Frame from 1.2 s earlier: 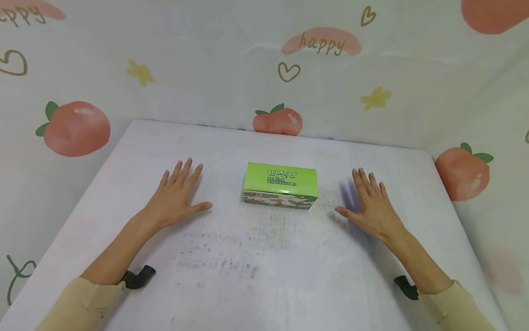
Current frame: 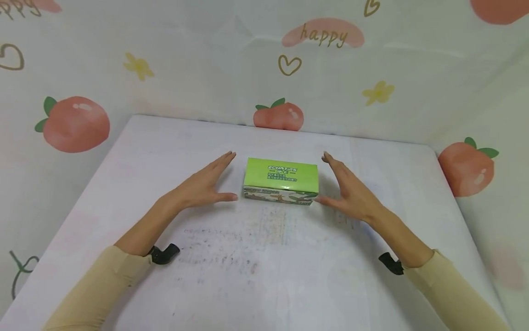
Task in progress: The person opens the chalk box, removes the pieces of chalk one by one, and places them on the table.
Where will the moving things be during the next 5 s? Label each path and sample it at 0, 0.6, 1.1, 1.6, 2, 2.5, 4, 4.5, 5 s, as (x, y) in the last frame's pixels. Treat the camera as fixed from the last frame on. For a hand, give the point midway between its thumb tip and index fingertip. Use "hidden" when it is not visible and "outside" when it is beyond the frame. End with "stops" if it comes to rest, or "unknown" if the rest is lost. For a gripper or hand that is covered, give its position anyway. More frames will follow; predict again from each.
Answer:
left hand: (233, 175) (243, 174) (250, 173) (253, 171) (254, 171) (254, 172) (255, 170) (249, 171) (249, 171)
right hand: (319, 177) (300, 174) (295, 175) (294, 177) (294, 177) (295, 178) (297, 172) (299, 167) (309, 173)

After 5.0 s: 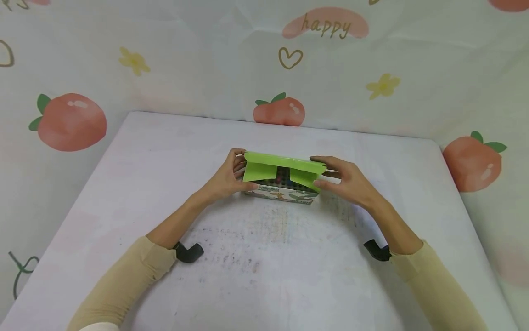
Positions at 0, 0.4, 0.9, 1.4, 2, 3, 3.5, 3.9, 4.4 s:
left hand: (249, 169) (251, 168) (253, 165) (254, 166) (258, 167) (257, 158) (249, 152) (240, 148) (235, 155)
right hand: (311, 171) (320, 169) (313, 170) (311, 171) (311, 171) (310, 168) (324, 161) (332, 161) (338, 166)

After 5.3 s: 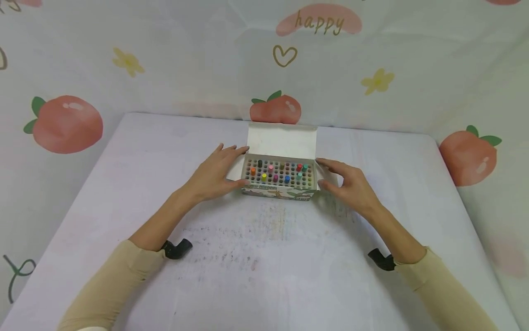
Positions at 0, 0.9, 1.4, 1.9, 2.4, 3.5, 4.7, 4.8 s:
green-lidded chalk box: (279, 175) (278, 175) (274, 176) (272, 175) (271, 175) (264, 174) (261, 168) (262, 169)
teal green chalk stick: (305, 167) (305, 167) (300, 169) (298, 167) (297, 165) (299, 155) (319, 164) (318, 167)
right hand: (317, 172) (303, 170) (297, 170) (296, 167) (296, 165) (301, 149) (319, 153) (320, 155)

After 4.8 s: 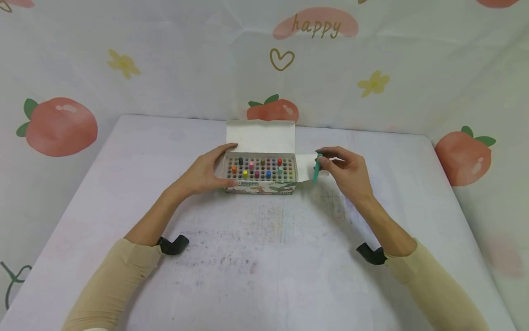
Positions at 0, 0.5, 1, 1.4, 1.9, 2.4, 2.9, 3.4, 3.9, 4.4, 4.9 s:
teal green chalk stick: (317, 168) (314, 188) (310, 196) (301, 207) (295, 219) (293, 222) stops
right hand: (317, 156) (314, 172) (309, 183) (301, 194) (292, 205) (291, 208) (291, 208) (290, 209) (289, 208) (291, 200) (294, 188)

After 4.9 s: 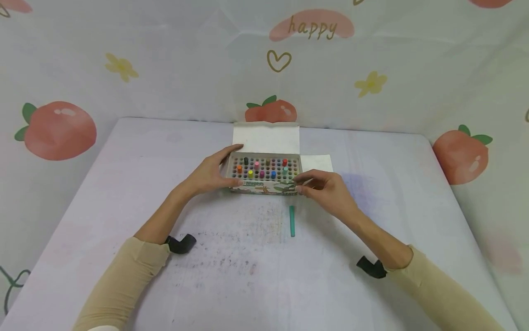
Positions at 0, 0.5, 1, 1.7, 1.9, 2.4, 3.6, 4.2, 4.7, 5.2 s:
right hand: (294, 187) (293, 174) (292, 166) (286, 169) (284, 171) (283, 172) (283, 166) (284, 161) (287, 155) (288, 160)

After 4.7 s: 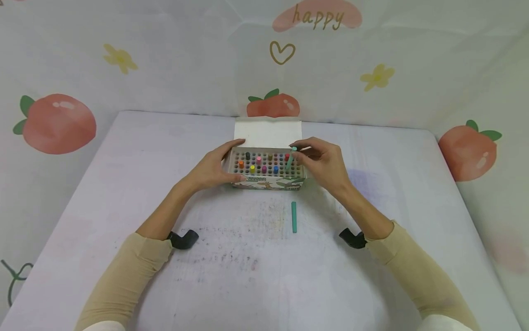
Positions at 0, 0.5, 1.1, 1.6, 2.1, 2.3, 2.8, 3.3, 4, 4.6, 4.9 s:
pale mint chalk stick: (291, 158) (292, 169) (293, 184) (290, 199) (288, 211) (287, 214) (285, 217) (285, 218) (280, 219) stops
right hand: (290, 151) (290, 157) (290, 172) (288, 187) (285, 198) (284, 201) (283, 206) (282, 206) (284, 207) (286, 204) (287, 197)

